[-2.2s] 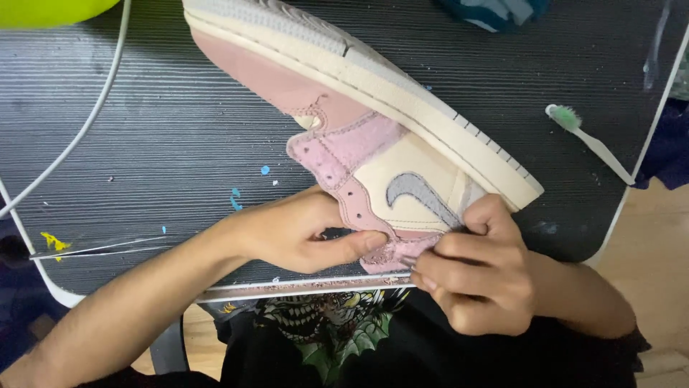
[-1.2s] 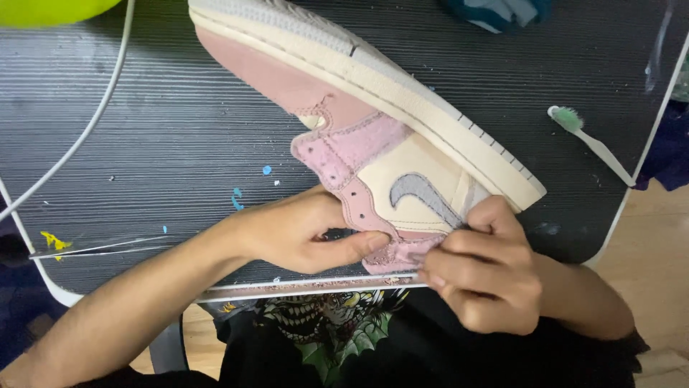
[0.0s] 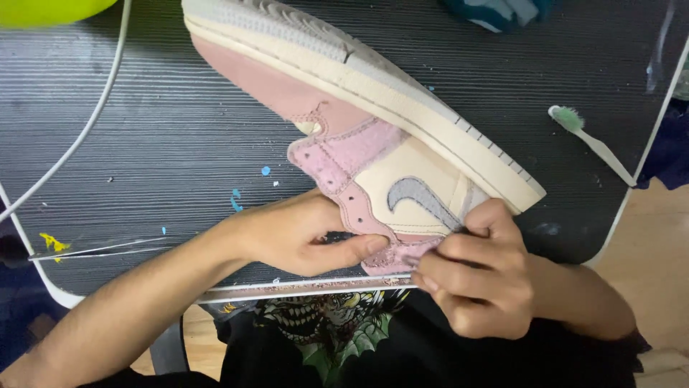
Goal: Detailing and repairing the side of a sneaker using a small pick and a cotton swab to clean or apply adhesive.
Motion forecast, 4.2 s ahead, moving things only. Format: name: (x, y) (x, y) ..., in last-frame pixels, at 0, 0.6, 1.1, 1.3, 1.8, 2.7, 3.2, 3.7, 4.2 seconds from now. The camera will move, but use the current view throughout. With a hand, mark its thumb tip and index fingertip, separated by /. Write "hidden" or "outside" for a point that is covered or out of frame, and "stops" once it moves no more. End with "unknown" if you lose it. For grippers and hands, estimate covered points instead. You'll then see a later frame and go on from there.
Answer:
right hand: (412, 269)/(462, 303) (423, 265)/(467, 302) (434, 265)/(467, 307) (411, 271)/(465, 306) (419, 263)/(467, 300) (414, 275)/(469, 302) (419, 271)/(474, 300) (426, 271)/(474, 292) (423, 270)/(479, 294)

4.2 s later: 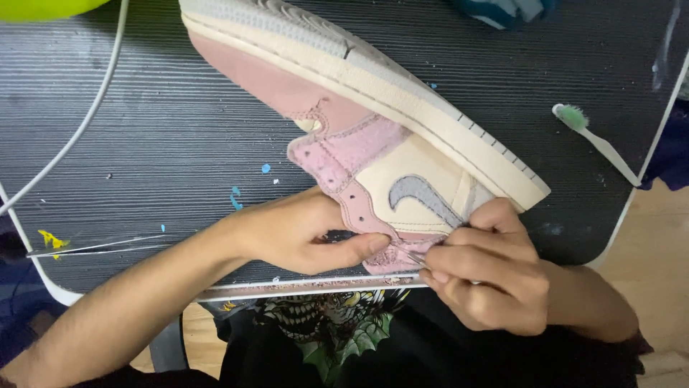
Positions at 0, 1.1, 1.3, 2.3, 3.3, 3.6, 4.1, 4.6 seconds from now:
left hand: (379, 246)/(359, 252) (383, 249)/(367, 254) (381, 248)/(360, 253) (379, 243)/(377, 252) (378, 246)/(370, 251) stops

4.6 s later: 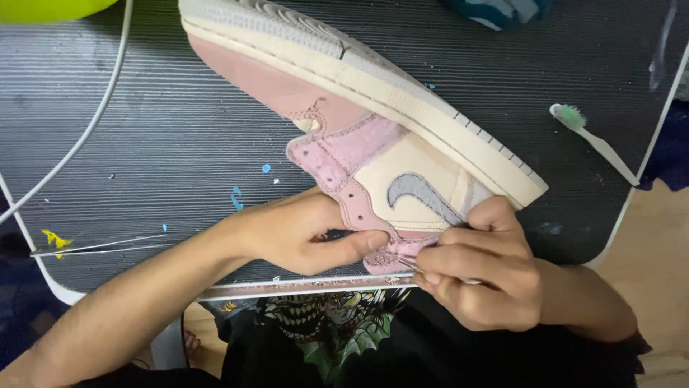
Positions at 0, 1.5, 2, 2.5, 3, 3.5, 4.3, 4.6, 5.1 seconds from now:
right hand: (421, 268)/(479, 300) (426, 268)/(483, 298) (429, 273)/(485, 300) (420, 273)/(475, 302) (417, 272)/(468, 298) (421, 272)/(472, 301) (421, 271)/(473, 301) (418, 264)/(461, 290) (417, 265)/(464, 296)

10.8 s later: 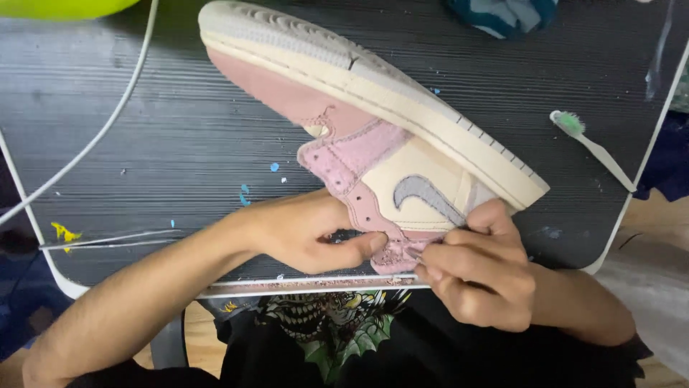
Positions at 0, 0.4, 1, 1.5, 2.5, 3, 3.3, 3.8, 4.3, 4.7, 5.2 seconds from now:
small metal pick: (418, 255) (418, 260) (419, 265) (420, 267) (419, 266) (417, 262) (416, 267) (418, 268) (418, 270) (417, 262) (418, 261)
right hand: (415, 260)/(463, 293) (421, 266)/(474, 296) (423, 272)/(479, 301) (424, 273)/(480, 303) (425, 274)/(482, 304) (424, 267)/(474, 302) (425, 272)/(480, 305) (427, 275)/(477, 300) (429, 277)/(479, 302) (423, 268)/(476, 300) (422, 268)/(475, 295)

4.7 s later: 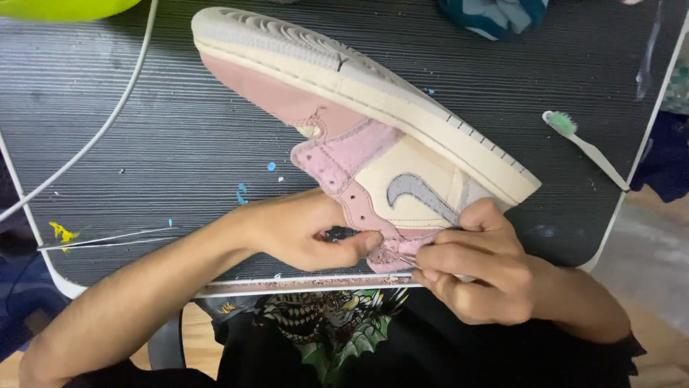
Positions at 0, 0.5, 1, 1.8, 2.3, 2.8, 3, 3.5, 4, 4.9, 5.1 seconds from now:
right hand: (420, 266)/(472, 296) (419, 265)/(470, 292) (420, 265)/(477, 291) (420, 263)/(479, 293) (419, 270)/(476, 296) (422, 271)/(479, 299) (424, 274)/(474, 295) (422, 273)/(469, 295) (425, 274)/(481, 296) (433, 271)/(485, 293) (436, 278)/(490, 294)

